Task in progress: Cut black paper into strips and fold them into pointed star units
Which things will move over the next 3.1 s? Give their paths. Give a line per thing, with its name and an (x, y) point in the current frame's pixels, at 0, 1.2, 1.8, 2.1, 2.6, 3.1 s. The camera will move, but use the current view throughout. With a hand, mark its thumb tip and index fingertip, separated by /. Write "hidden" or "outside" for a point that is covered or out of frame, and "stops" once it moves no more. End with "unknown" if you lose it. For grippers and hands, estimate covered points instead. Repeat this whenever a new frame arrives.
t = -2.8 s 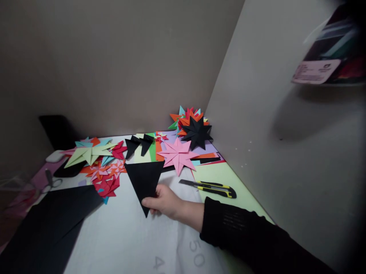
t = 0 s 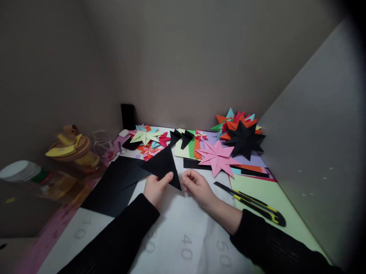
folded black paper piece: (164, 166) (192, 189) (192, 186) (193, 196) (197, 197) (188, 189)
left hand: (172, 172)/(171, 176) (176, 183)/(176, 188) (186, 196)/(183, 189) (196, 206)/(192, 209) (203, 220)/(200, 206) (196, 206)/(192, 199)
right hand: (181, 181)/(183, 184) (194, 205)/(197, 209) (197, 201)/(197, 205) (199, 205)/(195, 203) (208, 195)/(211, 205) (203, 203)/(204, 198)

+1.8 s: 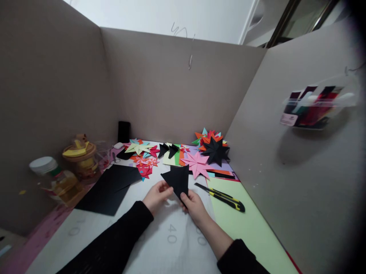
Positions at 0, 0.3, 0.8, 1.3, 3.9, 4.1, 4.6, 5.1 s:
folded black paper piece: (177, 181) (177, 188) (180, 189) (174, 182) (164, 178) (170, 183) (180, 184) (179, 184)
left hand: (172, 186)/(170, 185) (179, 193)/(177, 198) (184, 203)/(183, 195) (179, 192)/(177, 191) (157, 177)/(156, 172) (161, 178)/(161, 176) (169, 190)/(171, 181) (166, 186)/(171, 182)
right hand: (181, 192)/(181, 198) (181, 193)/(179, 195) (188, 186)/(191, 195) (184, 191)/(185, 190) unknown

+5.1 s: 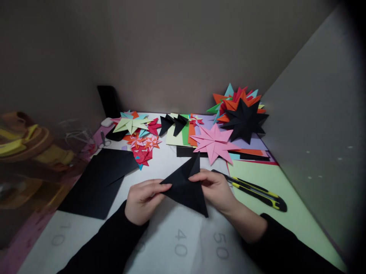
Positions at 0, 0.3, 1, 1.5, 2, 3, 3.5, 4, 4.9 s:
folded black paper piece: (188, 186) (185, 180) (186, 169) (189, 167) (174, 189) (178, 198) (163, 184) (177, 190) (177, 188)
left hand: (165, 191)/(174, 187) (168, 193)/(173, 190) (176, 183)/(165, 188) (166, 177)/(161, 169) (178, 191)/(172, 185) (180, 193)/(176, 191) (160, 175)/(156, 173) (171, 181)/(167, 190) (168, 180)/(168, 173)
right hand: (192, 185)/(190, 181) (191, 186)/(192, 182) (194, 174)/(203, 174) (201, 168)/(211, 169) (184, 190)/(190, 180) (182, 190)/(195, 198) (177, 195)/(186, 206) (183, 183)/(188, 191) (181, 196)/(180, 182)

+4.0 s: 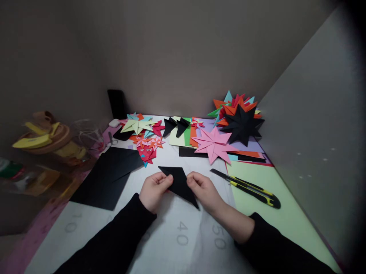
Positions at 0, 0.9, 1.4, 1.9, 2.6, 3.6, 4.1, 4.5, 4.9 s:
folded black paper piece: (180, 184) (180, 183) (188, 181) (187, 180) (179, 168) (181, 176) (184, 193) (186, 188) (187, 192)
left hand: (175, 176)/(170, 184) (172, 175)/(171, 170) (171, 176)/(169, 170) (174, 183)/(175, 172) (166, 171)/(167, 177) (167, 174)/(171, 166) (169, 183)/(182, 179) (170, 180)/(178, 175) (174, 183)/(181, 179)
right hand: (185, 178)/(189, 186) (183, 190)/(183, 178) (191, 172)/(190, 171) (191, 179)/(191, 168) (190, 175)/(189, 169) (190, 178)/(187, 170) (187, 184)/(185, 181) (188, 181)/(188, 185) (186, 181)/(186, 184)

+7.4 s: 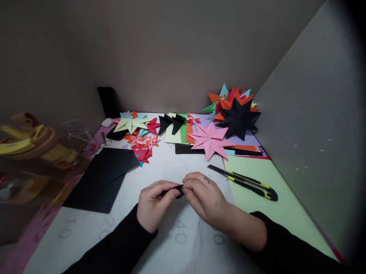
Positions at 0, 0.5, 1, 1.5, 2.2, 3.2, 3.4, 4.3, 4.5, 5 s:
folded black paper piece: (179, 191) (179, 194) (178, 196) (185, 196) (178, 188) (172, 185) (174, 174) (188, 120) stops
black paper strips: (118, 164) (118, 164) (118, 164) (118, 164) (118, 164) (118, 164) (118, 164) (118, 164) (118, 164) (106, 172)
left hand: (176, 189)/(180, 187) (174, 186)/(175, 186) (176, 185)/(172, 182) (180, 189)/(169, 176) (179, 187)/(172, 184) (164, 182)/(166, 176) (153, 177)/(156, 171) (136, 174)/(146, 171) (113, 174)/(116, 163) (95, 178)/(99, 174)
right hand: (188, 190)/(182, 191) (185, 187)/(183, 185) (184, 184)/(186, 190) (185, 179)/(191, 186) (180, 184)/(190, 191) (173, 176)/(178, 180) (177, 157)/(183, 162) (190, 114)/(191, 113) (187, 143)/(184, 143) (189, 195)/(185, 194)

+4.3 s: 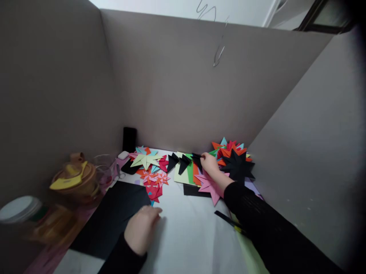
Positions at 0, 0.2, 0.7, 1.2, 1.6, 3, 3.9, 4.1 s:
black paper strips: (135, 198) (135, 198) (126, 208) (167, 245) (196, 245) (112, 260) (113, 244) (113, 244)
square black paper sheet: (103, 226) (103, 226) (103, 226) (103, 226) (103, 226) (93, 221) (175, 206) (181, 203)
left hand: (154, 214)/(162, 211) (132, 211)/(134, 198) (117, 214)/(118, 210) (168, 241)/(154, 241) (132, 243)/(120, 219) outside/(53, 269) (161, 251)/(159, 235) (170, 238)/(168, 216)
right hand: (200, 157)/(200, 155) (200, 185)/(196, 185) (204, 245)/(199, 242) outside/(188, 251) (201, 244)/(194, 226) (139, 200)/(139, 192) (189, 238)/(183, 215) (195, 226)/(191, 217)

